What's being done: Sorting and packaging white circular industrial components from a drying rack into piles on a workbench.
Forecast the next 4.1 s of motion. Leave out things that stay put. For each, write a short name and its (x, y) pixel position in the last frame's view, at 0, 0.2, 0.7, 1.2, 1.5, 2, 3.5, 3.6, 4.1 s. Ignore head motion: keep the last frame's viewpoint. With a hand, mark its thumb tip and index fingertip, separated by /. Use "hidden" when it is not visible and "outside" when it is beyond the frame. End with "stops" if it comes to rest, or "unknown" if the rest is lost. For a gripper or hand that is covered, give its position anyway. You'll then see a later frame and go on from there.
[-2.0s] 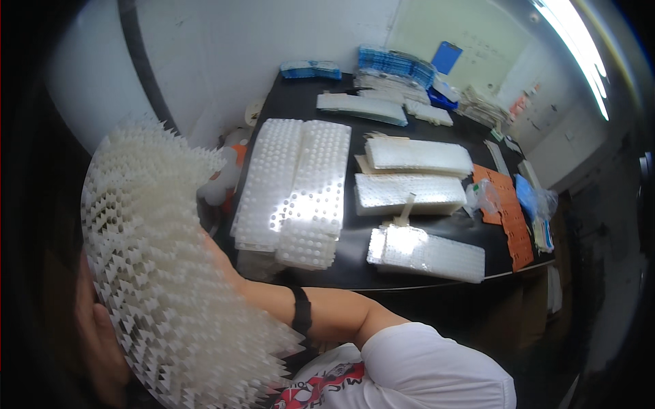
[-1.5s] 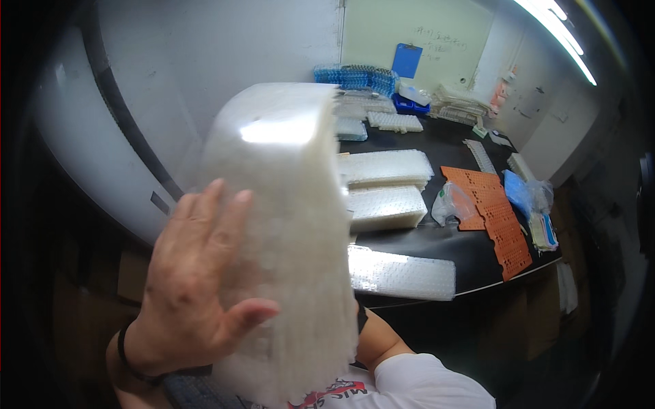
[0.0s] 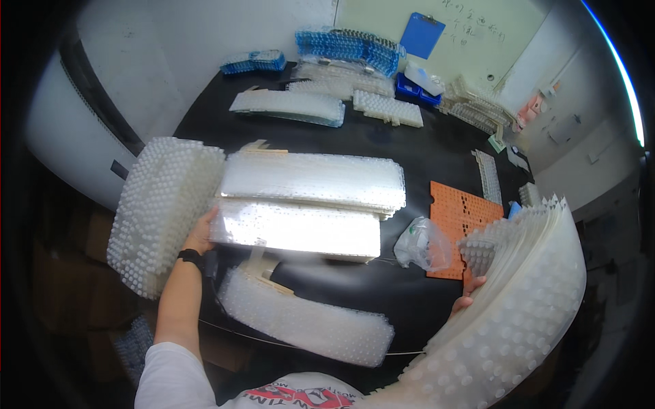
stack of clear sheets with large white dots: hidden (517, 294) (518, 293) (530, 297) (524, 300) (467, 262) (225, 236) (220, 239) (213, 229)
glossy stack of dotted sheets: (297, 229) (309, 228) (361, 218) stops
white stack of dotted sheets with tan tabs: (312, 179) (325, 179) (379, 171) (383, 166) stops
thin stack of dotted sheets with tails: (305, 320) (305, 320) (305, 320) (305, 319) (336, 328) hidden (367, 313) stops
left hand: (216, 206)/(230, 211) (225, 204)/(239, 208) (289, 196)/(297, 203) (221, 283)/(223, 267) (272, 305)/(259, 282) (382, 366)/(375, 280) (178, 297)/(197, 284) (167, 307)/(188, 296) (204, 323)/(185, 310)

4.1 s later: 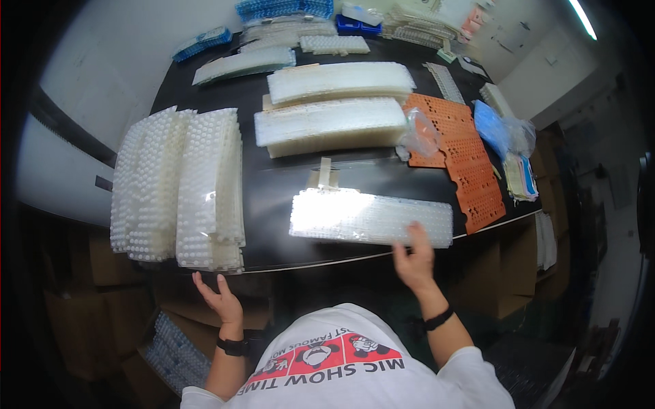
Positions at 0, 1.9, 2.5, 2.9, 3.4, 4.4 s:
left hand: (217, 276)/(196, 272) (256, 144)/(245, 145) (244, 147)/(237, 150) (246, 143)/(240, 141) (251, 142)/(241, 139) (242, 145)/(232, 143)
right hand: (397, 245)/(409, 226) (433, 198)/(425, 200) (428, 196)/(417, 199) (427, 195)/(417, 199) stops

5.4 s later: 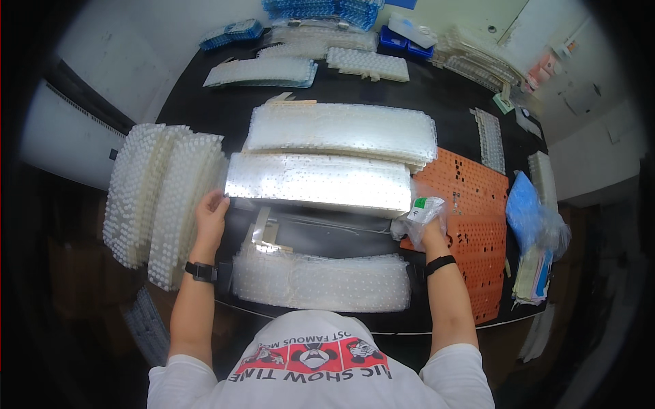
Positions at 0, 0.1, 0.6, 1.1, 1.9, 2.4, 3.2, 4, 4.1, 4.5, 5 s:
left hand: (225, 200)/(223, 191) (224, 209)/(221, 201) (227, 218)/(224, 209) (220, 222)/(219, 214) (261, 231)/(255, 213) (298, 262)/(295, 241) (298, 280)/(294, 260) unknown
right hand: (414, 218)/(413, 216) (414, 220)/(416, 216) (427, 218)/(431, 216) (437, 237)/(427, 229) (434, 222)/(429, 219) (391, 224)/(393, 220) (395, 205)/(391, 198) (395, 206)/(392, 200) (394, 206)/(391, 201) (400, 207)/(399, 201) (403, 200)/(400, 196)

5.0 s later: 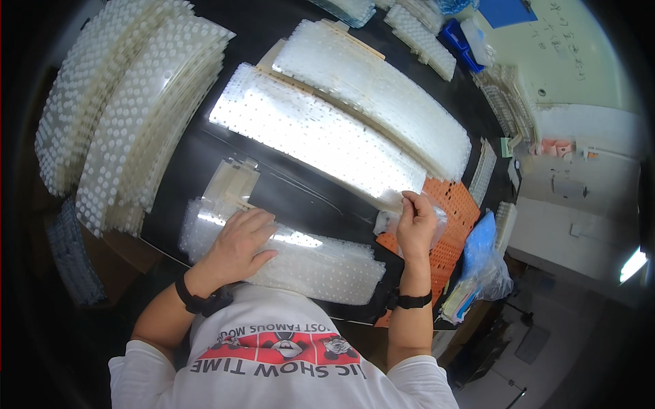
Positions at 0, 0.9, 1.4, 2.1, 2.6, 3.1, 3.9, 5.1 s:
right hand: (406, 201)/(405, 195) (406, 201)/(405, 197) (386, 199)/(388, 194) (399, 202)/(401, 200) (401, 202)/(403, 198) (398, 200)/(401, 199) (425, 233)/(426, 237) (377, 328)/(381, 325)

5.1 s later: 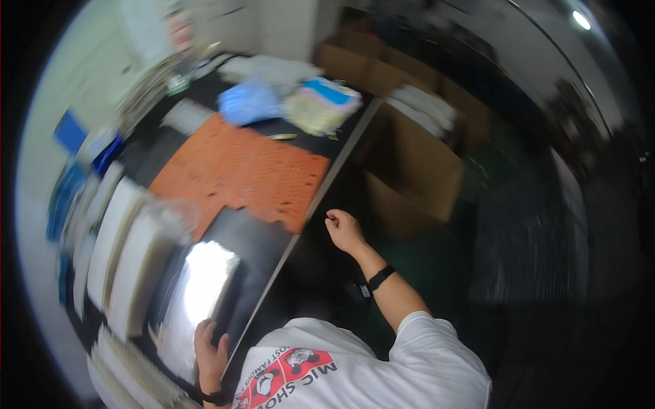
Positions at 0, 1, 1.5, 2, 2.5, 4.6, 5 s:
empty open cardboard box: (409, 174) (409, 174) (407, 181) (393, 201) (401, 278) (414, 308) (414, 308)
bunch of white-dotted sheets with blue marks: hidden (579, 271) (579, 271) hidden hidden (566, 315) (550, 307)
left hand: (225, 339)/(214, 326) (454, 306)/(454, 291) (414, 237)/(396, 237) (401, 249)/(397, 250) (383, 319)/(382, 316) (505, 311)/(500, 304) (536, 302)/(528, 298)
right hand: (327, 222)/(328, 215) (501, 332)/(505, 327) (507, 339)/(508, 336) (520, 279)/(519, 275) (503, 274)/(500, 268) (559, 329)/(566, 323) (544, 330)/(553, 320)

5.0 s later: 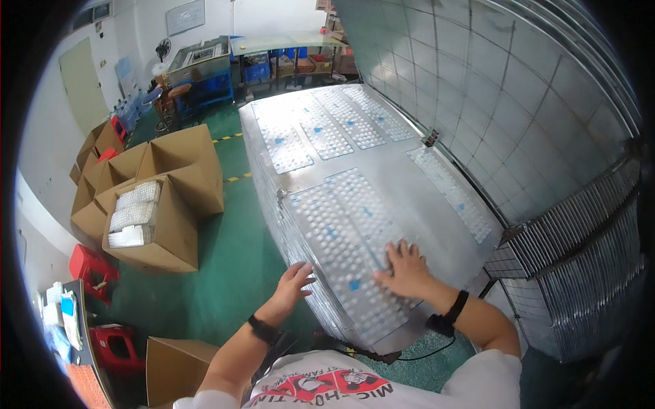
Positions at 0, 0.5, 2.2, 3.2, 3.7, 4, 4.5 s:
bunch of white-dotted sheets with blue marks: (350, 245) (302, 269) (268, 214) (222, 165) (242, 187) (249, 177) (243, 187)
white-dotted sheet with blue marks: (281, 138) (281, 138) (281, 138) (281, 138) (281, 138) (267, 134) (247, 170)
white-dotted sheet with blue marks: (319, 127) (319, 127) (319, 127) (319, 127) (329, 127) (276, 138) (251, 174)
left hand: (307, 267)/(306, 265) (282, 260)/(292, 262) (297, 239)/(311, 238) (219, 176)/(233, 170) (234, 168)/(245, 170) (245, 164)/(256, 170) (223, 174)/(238, 176)
right hand: (377, 275)/(391, 244) (331, 315)/(332, 283) (264, 267)/(273, 244) (247, 163)/(259, 152) (324, 152)/(339, 135) (269, 180)/(290, 156) (322, 129)/(339, 118)

